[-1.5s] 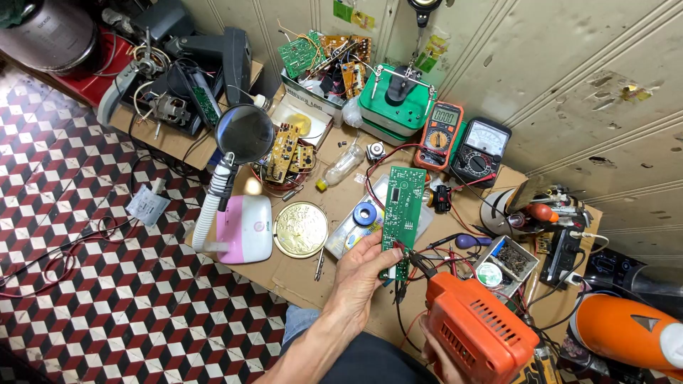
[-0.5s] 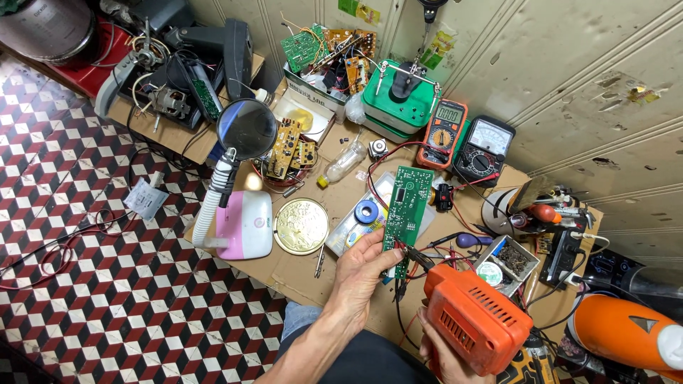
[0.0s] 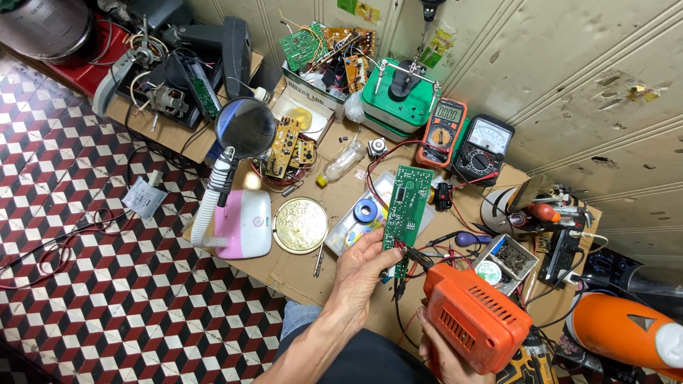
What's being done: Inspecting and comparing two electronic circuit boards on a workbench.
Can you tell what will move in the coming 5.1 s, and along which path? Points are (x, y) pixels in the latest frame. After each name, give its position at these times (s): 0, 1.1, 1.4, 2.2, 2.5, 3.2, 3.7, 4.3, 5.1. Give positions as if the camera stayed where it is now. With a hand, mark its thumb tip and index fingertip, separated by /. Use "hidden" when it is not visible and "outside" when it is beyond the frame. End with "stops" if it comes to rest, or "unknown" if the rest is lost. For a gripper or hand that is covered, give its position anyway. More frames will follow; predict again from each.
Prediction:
right hand: (420, 324)/(455, 280) (422, 323)/(459, 283) (419, 324)/(458, 281) (416, 322)/(453, 278) (416, 322)/(456, 279) (417, 324)/(446, 285) (421, 318)/(430, 309) (421, 317)/(427, 315) (421, 316)/(437, 297)

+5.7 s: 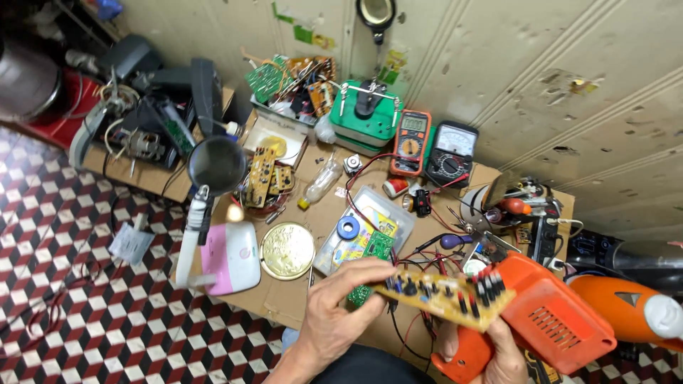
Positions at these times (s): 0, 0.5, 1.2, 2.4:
long green and tan circuit board: (440, 298) (462, 308) (447, 289) (436, 301)
orange soldering gun: (544, 315) (540, 320) (532, 303) (474, 293)
left hand: (378, 295)/(386, 268) (397, 300)/(411, 276) (401, 306)/(413, 279) (429, 330)/(430, 293)
right hand: (488, 310)/(460, 288) (494, 317)/(464, 290) (510, 294)/(493, 287) (462, 280)/(443, 270)

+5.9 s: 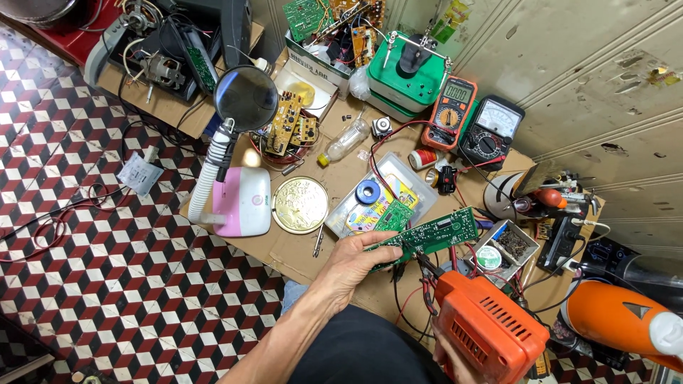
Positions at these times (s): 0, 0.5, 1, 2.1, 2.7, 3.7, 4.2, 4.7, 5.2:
long green and tan circuit board: (425, 237) (425, 235) (427, 237) (427, 238) (427, 239) (453, 238) (434, 241) (449, 240) (474, 265)
orange soldering gun: hidden hidden (494, 323) (495, 320) (532, 338) (607, 368) (539, 297) (517, 260) (518, 265)
left hand: (398, 253)/(400, 236) (398, 251)/(400, 234) (401, 252)/(402, 234) (402, 252)/(404, 234) (400, 250)/(404, 235) (406, 249)/(411, 245) (411, 256)/(412, 239) (418, 256)/(421, 230) (456, 279)/(470, 248)

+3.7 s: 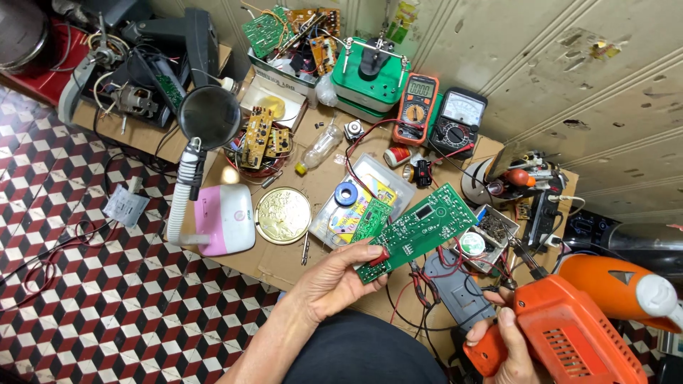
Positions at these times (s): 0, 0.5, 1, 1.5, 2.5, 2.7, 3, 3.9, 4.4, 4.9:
long green and tan circuit board: (417, 233) (401, 237) (413, 235) (444, 255) (442, 255) (440, 263) (436, 266) (437, 255) (433, 262) (421, 269)
orange soldering gun: (569, 336) (504, 278) (487, 245) (486, 251) stops
left hand: (374, 249)/(379, 245) (380, 255)/(381, 238) (385, 254)/(386, 229) (420, 271)/(428, 240) (425, 286)/(439, 244) (429, 289)/(442, 236) (425, 292)/(446, 225) (411, 301)/(420, 256) (389, 263)/(386, 242) (387, 258)/(385, 242)
right hand: (505, 311)/(503, 291) (490, 290)/(521, 284) (469, 261)/(505, 264) (497, 256)/(505, 250) (478, 245)/(445, 220) (473, 247)/(438, 223) (461, 246)/(423, 229) (469, 249)/(451, 212) (430, 285)/(470, 248) (407, 296)/(457, 274)

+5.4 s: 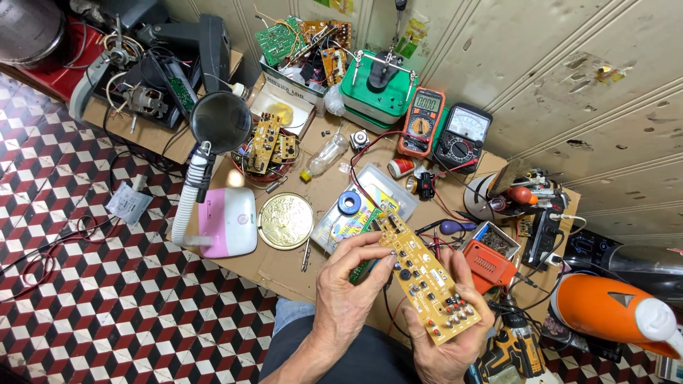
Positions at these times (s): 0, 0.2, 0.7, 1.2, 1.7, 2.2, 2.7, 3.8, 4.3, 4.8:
long green and tan circuit board: (424, 277) (424, 265) (411, 261) (402, 275) (403, 273) (401, 273) (400, 271) (380, 253) (380, 248) (391, 244)
left hand: (390, 263)/(389, 250) (388, 262)/(387, 248) (355, 234)/(355, 221) (398, 280)/(400, 279) (398, 282)/(402, 276) (399, 274)/(400, 272) (397, 272)/(399, 272) (374, 252)/(381, 243) (371, 248)/(376, 240) (367, 250)/(382, 241)
right hand: (407, 305)/(459, 283) (424, 295)/(463, 258) (447, 277)/(442, 257) (430, 259)/(420, 236) (429, 256)/(421, 232) (425, 258)/(416, 232) (424, 256)/(415, 232) (411, 275)/(403, 253) (397, 283)/(398, 254) (392, 287)/(403, 251)

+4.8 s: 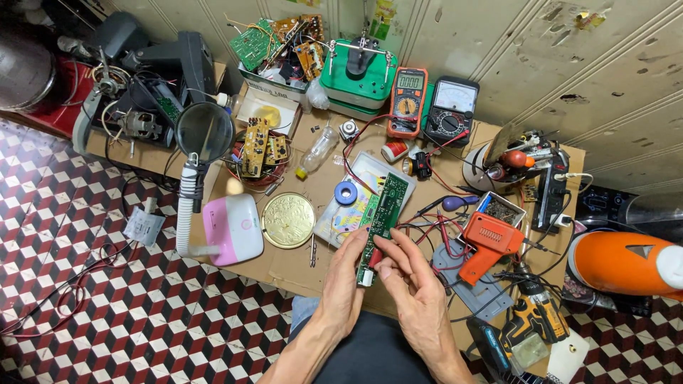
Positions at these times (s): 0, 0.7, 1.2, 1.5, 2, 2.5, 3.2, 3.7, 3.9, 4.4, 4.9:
long green and tan circuit board: (381, 228) (389, 234) (391, 232) (392, 231) (404, 227) (400, 229) (390, 223) stops
left hand: (358, 237)/(374, 226) (362, 234)/(385, 229) (359, 234)/(378, 228) (360, 233)/(376, 233) (375, 243)/(383, 236) (378, 243)/(381, 239) (372, 239)/(376, 237) (377, 243)/(380, 242) stops
right hand: (387, 270)/(395, 233) (418, 262)/(425, 237) (395, 266)/(412, 231) (395, 264)/(413, 229) (405, 262)/(425, 226) (413, 261)/(424, 227) (392, 265)/(411, 227) (399, 262)/(416, 227) (401, 261)/(417, 226) stops

